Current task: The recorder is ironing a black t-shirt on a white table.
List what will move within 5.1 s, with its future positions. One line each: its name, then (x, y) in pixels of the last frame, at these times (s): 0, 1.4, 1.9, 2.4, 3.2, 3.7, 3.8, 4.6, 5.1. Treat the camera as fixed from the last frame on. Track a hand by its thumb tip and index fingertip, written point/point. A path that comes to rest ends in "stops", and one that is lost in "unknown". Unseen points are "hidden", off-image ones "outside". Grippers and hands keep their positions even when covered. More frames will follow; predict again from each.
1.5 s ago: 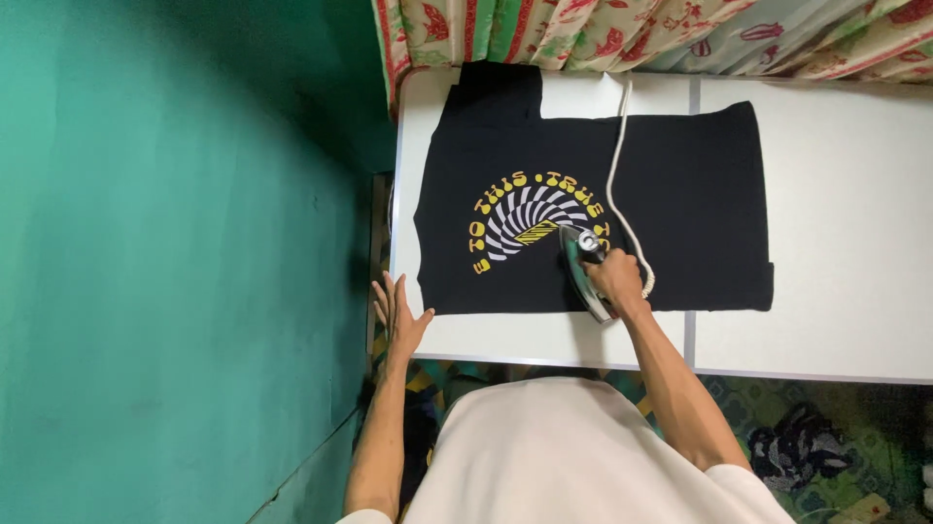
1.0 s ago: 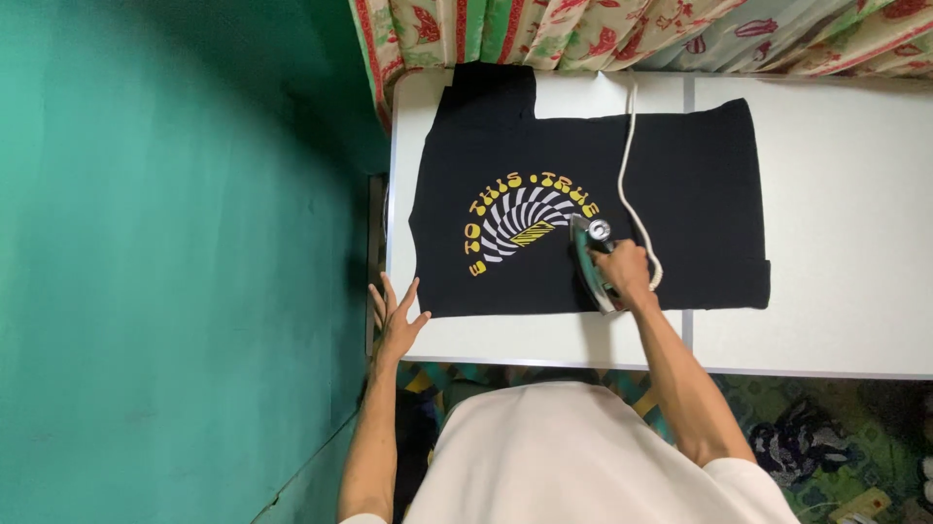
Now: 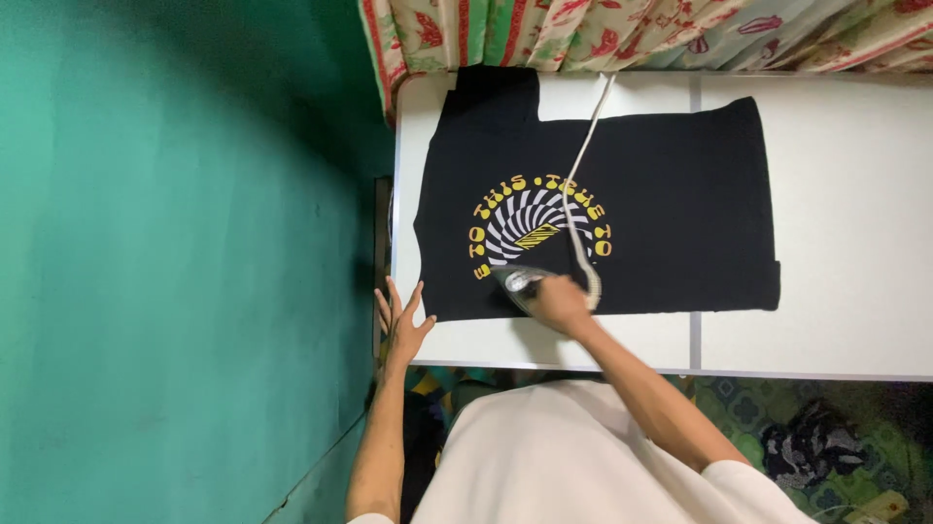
green and black clothes iron: (535, 291) (480, 308) (595, 266) (586, 268) (667, 282) (769, 262) (757, 261) (698, 279) (500, 313)
left hand: (436, 317)/(423, 281) (432, 316)/(420, 280) (434, 315)/(422, 277) (484, 297)/(459, 268) (542, 291)/(507, 263) (565, 289)/(535, 258) (601, 291)/(574, 257) (492, 309)/(486, 290) (439, 322)/(435, 320)
right hand: (537, 307)/(546, 307) (474, 336)/(488, 318) (587, 265)/(604, 268) (578, 267)/(592, 270) (658, 287)/(666, 284) (763, 256)/(773, 263) (747, 259)/(755, 265) (695, 284)/(703, 282) (500, 335)/(508, 322)

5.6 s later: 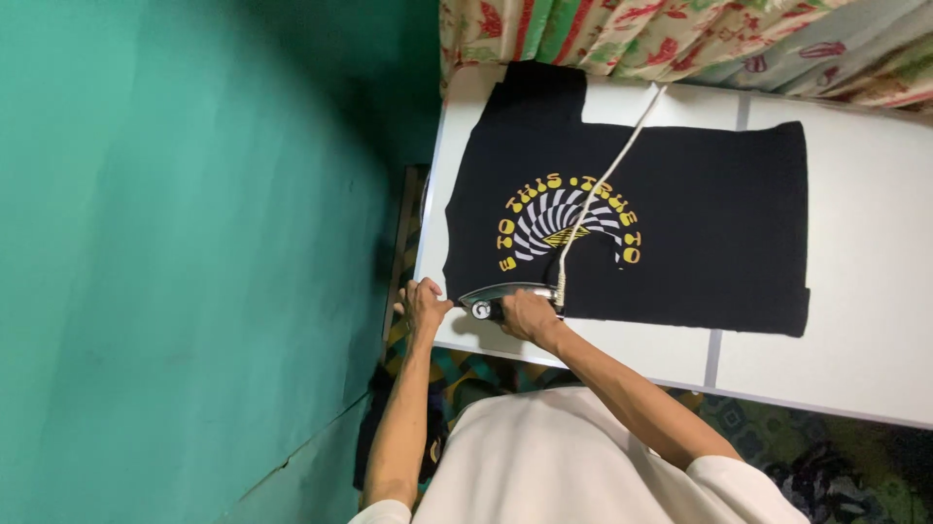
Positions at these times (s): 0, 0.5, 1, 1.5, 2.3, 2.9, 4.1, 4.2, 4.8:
green and black clothes iron: (507, 304) (614, 282) (614, 279) (501, 305) (603, 281) (523, 298) (587, 278) (602, 273) (752, 289)
left hand: (449, 303)/(436, 295) (448, 302)/(443, 287) (448, 306)/(438, 283) (453, 304)/(409, 267) (453, 306)/(413, 266) (449, 305)/(409, 267) (527, 293)/(508, 259) stops
right hand: (503, 330)/(516, 311) (601, 280)/(616, 283) (602, 277)/(618, 281) (496, 327)/(508, 314) (596, 285)/(609, 285) (526, 320)/(535, 310) (579, 285)/(591, 285) (591, 272)/(602, 276) (743, 279)/(750, 290)

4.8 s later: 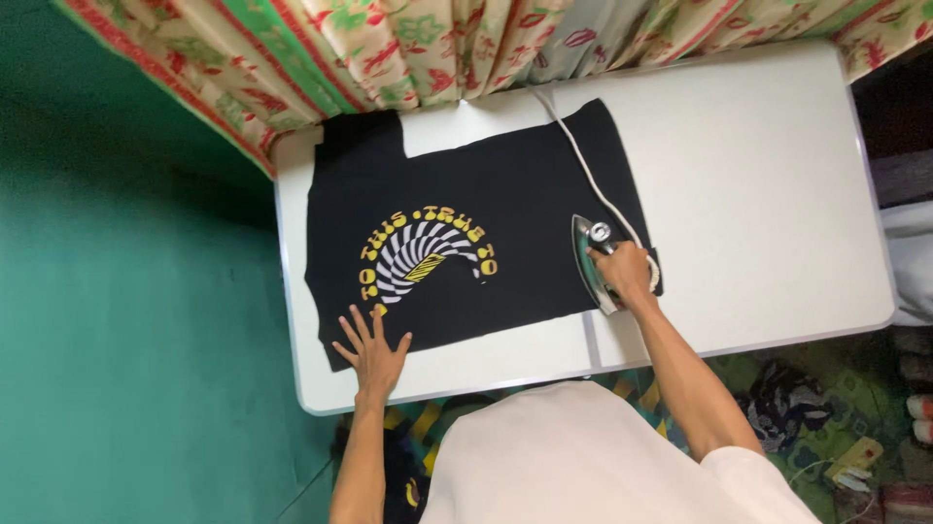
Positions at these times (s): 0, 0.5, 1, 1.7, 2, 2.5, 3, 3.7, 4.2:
green and black clothes iron: (601, 261) (601, 273) (618, 265) (642, 262) (674, 246) (467, 324) (393, 355) (491, 292) (479, 303)
left hand: (411, 335)/(377, 308) (480, 308)/(445, 283) (539, 301)/(523, 270) (542, 303)/(521, 271) (539, 306)/(522, 272) (362, 356)/(357, 346) (344, 376)/(338, 375) (356, 373)/(346, 369) (363, 372)/(343, 364)
right hand: (587, 256)/(601, 262) (593, 279)/(607, 278) (606, 265)/(621, 267) (630, 260)/(643, 267) (664, 243)/(682, 248) (463, 332)/(478, 325) (394, 381)/(406, 360) (482, 298)/(505, 295) (470, 309)/(488, 304)

